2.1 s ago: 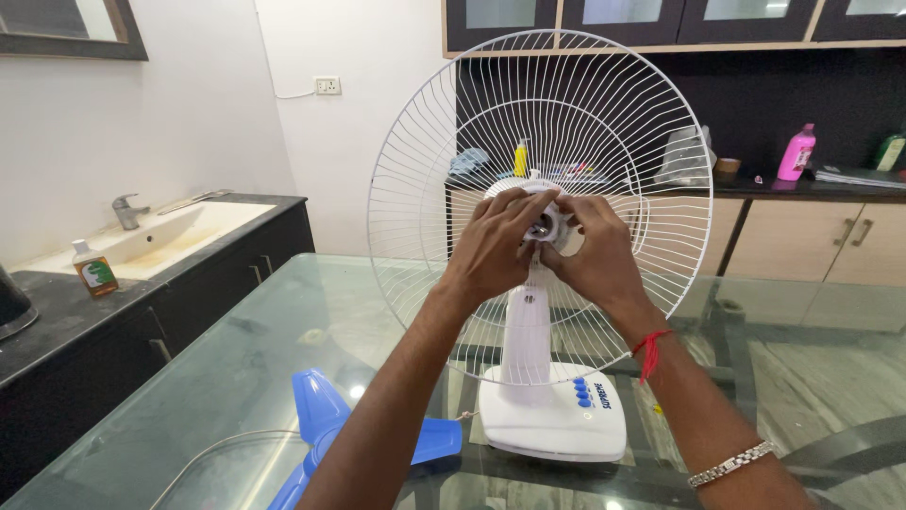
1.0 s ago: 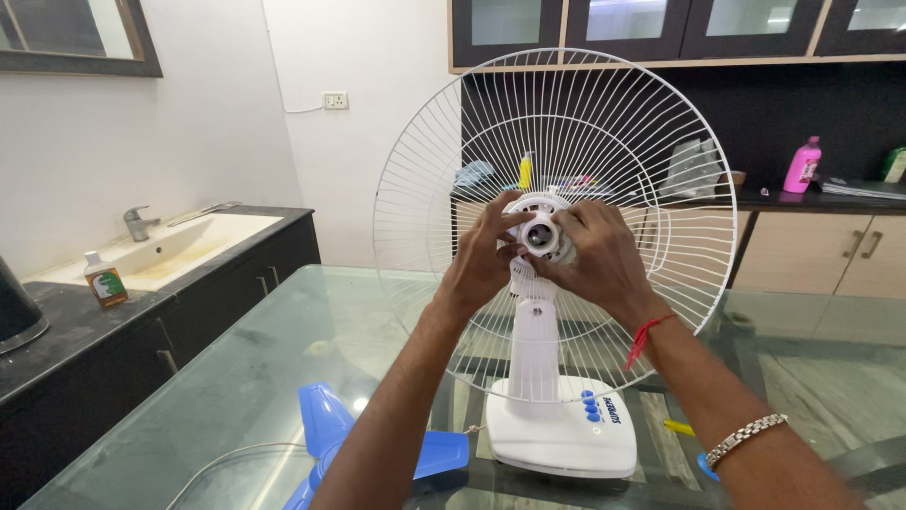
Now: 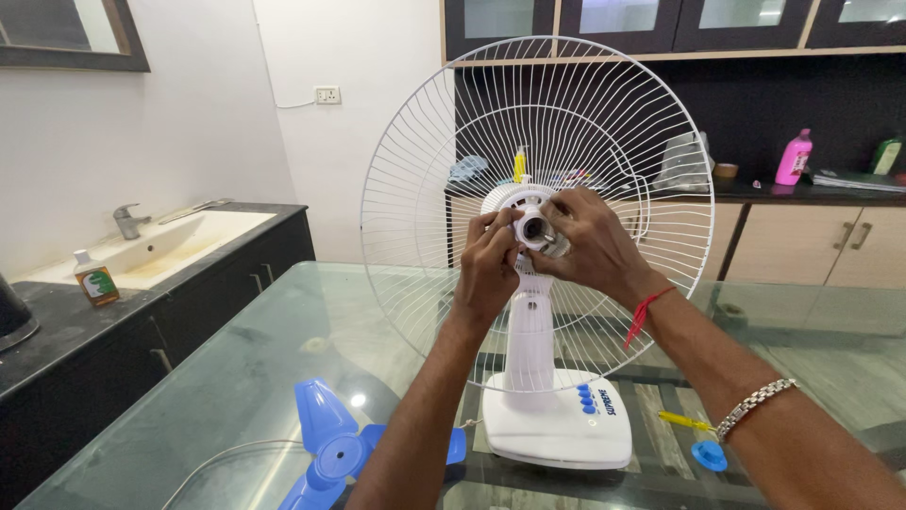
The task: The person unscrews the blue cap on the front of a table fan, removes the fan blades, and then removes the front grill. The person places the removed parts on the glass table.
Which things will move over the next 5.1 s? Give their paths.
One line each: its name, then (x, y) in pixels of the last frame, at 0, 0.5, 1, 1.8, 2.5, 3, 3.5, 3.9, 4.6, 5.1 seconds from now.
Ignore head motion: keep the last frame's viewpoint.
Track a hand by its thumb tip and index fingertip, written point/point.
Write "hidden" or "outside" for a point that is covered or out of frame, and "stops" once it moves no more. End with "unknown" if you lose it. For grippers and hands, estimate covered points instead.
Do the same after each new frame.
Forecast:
left hand: (512, 240)/(516, 239) (520, 258)/(492, 227) (506, 263)/(477, 239) (506, 265)/(478, 240) (533, 269)/(512, 216) (518, 250)/(545, 188) (516, 243)/(518, 216) (523, 251)/(518, 218) (533, 265)/(534, 189) (539, 275)/(494, 181)

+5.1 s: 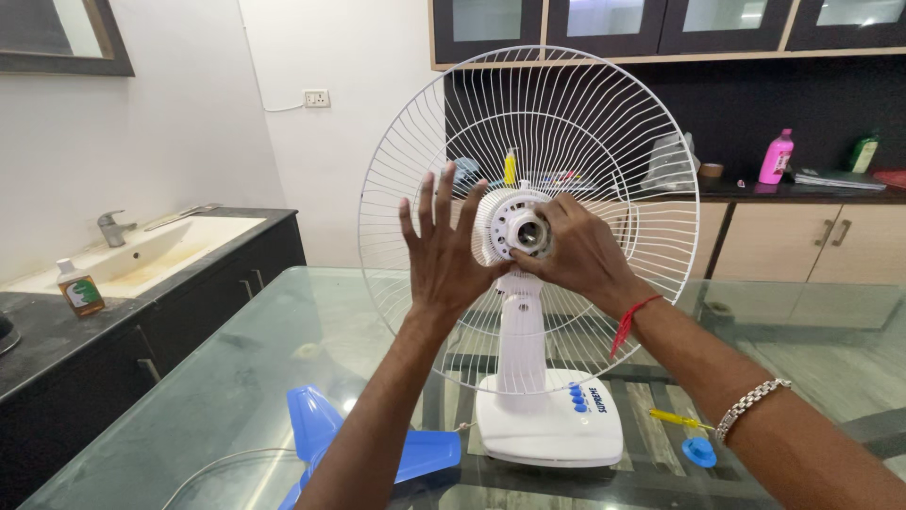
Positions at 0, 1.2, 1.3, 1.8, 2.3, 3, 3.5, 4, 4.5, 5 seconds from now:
left hand: (525, 277)/(478, 185) (404, 202)/(379, 203) (404, 202)/(380, 206) (402, 206)/(378, 208) (399, 209)/(378, 208) stops
right hand: (516, 259)/(540, 214) (513, 260)/(536, 217) (513, 260)/(535, 219) (513, 258)/(523, 219) (505, 256)/(531, 211) (494, 233)/(540, 214) (498, 242)/(529, 215) (499, 244)/(529, 211) (485, 224)/(539, 222) (490, 234)/(533, 217)

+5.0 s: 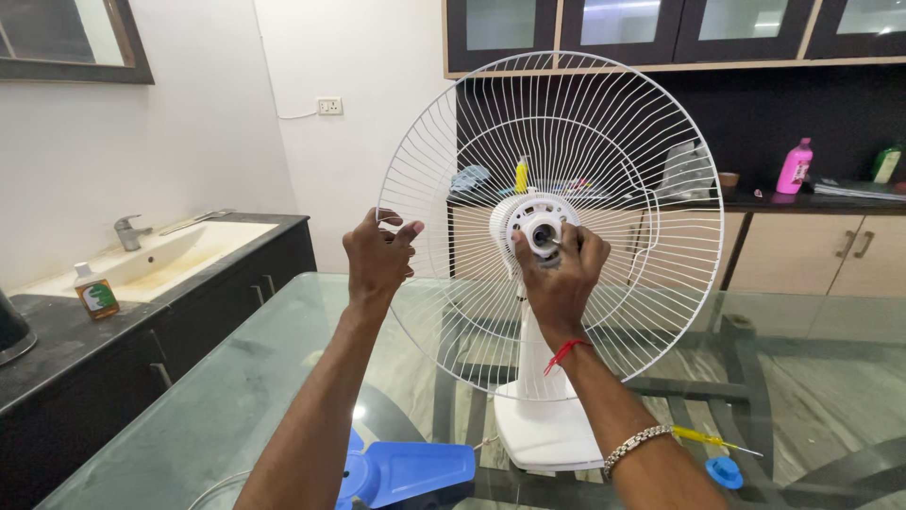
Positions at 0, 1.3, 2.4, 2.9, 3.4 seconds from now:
left hand: (420, 223)/(401, 221) (425, 228)/(403, 225) (426, 240)/(406, 230) stops
right hand: (512, 242)/(557, 226) (519, 250)/(566, 232) (525, 266)/(555, 207) (519, 241)/(556, 220) (539, 260)/(542, 216)

